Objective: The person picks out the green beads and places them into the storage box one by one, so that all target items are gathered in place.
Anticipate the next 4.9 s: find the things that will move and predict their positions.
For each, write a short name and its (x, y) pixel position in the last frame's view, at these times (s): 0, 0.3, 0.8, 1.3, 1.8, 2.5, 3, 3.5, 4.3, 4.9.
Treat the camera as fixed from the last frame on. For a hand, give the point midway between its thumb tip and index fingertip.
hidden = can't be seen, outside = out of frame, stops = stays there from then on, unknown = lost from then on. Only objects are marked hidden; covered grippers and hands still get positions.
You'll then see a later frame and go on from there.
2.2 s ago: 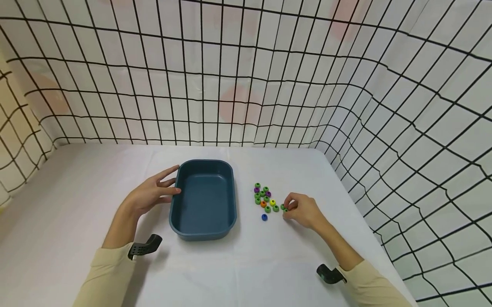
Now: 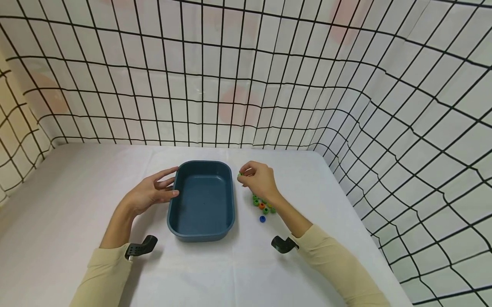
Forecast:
green bead: (239, 177) (230, 173) (227, 174) (226, 176) (224, 176) (187, 180) stops
right hand: (243, 176) (233, 173) (230, 174) (230, 175) (229, 175) (231, 175) (255, 179) (279, 187) (284, 202) (282, 208)

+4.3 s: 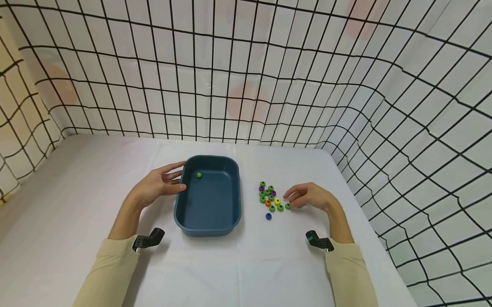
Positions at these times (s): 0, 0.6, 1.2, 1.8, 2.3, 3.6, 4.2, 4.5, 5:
green bead: (288, 206) (287, 206) (282, 198) (271, 184) (255, 167) (235, 167) (234, 168) (227, 200) (227, 200)
right hand: (291, 201) (289, 206) (285, 199) (273, 185) (259, 167) (237, 167) stops

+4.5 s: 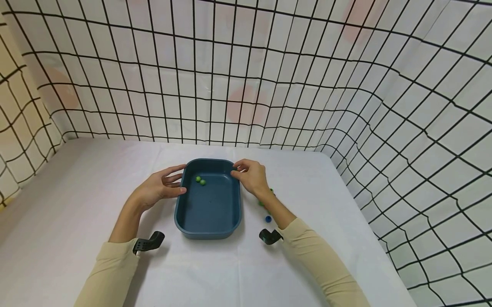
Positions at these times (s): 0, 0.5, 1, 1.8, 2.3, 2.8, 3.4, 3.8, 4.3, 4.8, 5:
blue bead: (268, 219) (268, 219) (268, 219) (268, 219) (268, 219) (269, 219) (267, 217) (262, 209) (254, 194) (241, 185) (238, 185)
right hand: (236, 169) (236, 170) (246, 175) (268, 201) (271, 217) (271, 221) (269, 220) (264, 211) (257, 197) (243, 187) (241, 187)

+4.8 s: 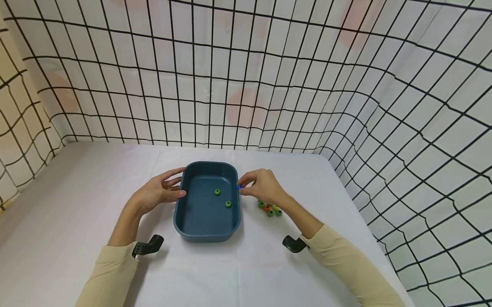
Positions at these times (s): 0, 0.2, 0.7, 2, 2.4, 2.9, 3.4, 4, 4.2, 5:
blue bead: (240, 187) (237, 187) (234, 186) (233, 186) (233, 186) (193, 192) stops
right hand: (242, 189) (240, 189) (237, 188) (236, 188) (236, 188) (236, 187) (242, 187) (264, 194) (271, 197) (281, 210)

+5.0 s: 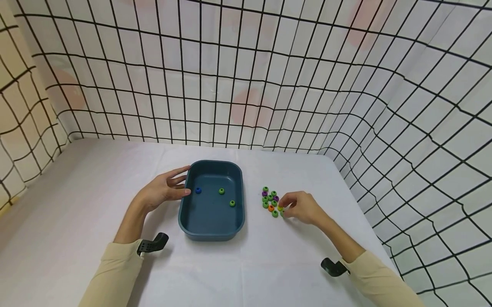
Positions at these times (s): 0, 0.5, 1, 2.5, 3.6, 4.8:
green bead: (282, 212) (284, 213) (283, 213) (257, 189) (240, 185) (241, 187)
right hand: (286, 210) (286, 214) (286, 214) (259, 191) (241, 186) (240, 188)

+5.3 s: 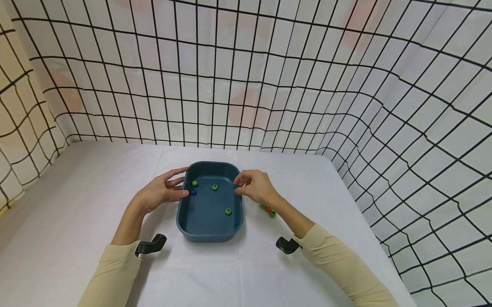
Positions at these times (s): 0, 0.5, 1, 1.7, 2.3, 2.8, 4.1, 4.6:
green bead: (273, 214) (273, 214) (273, 214) (273, 214) (272, 214) (273, 214) (248, 187) (241, 185)
right hand: (239, 188) (250, 191) (268, 202) (277, 213) (276, 215) (276, 215) (251, 188) (243, 185)

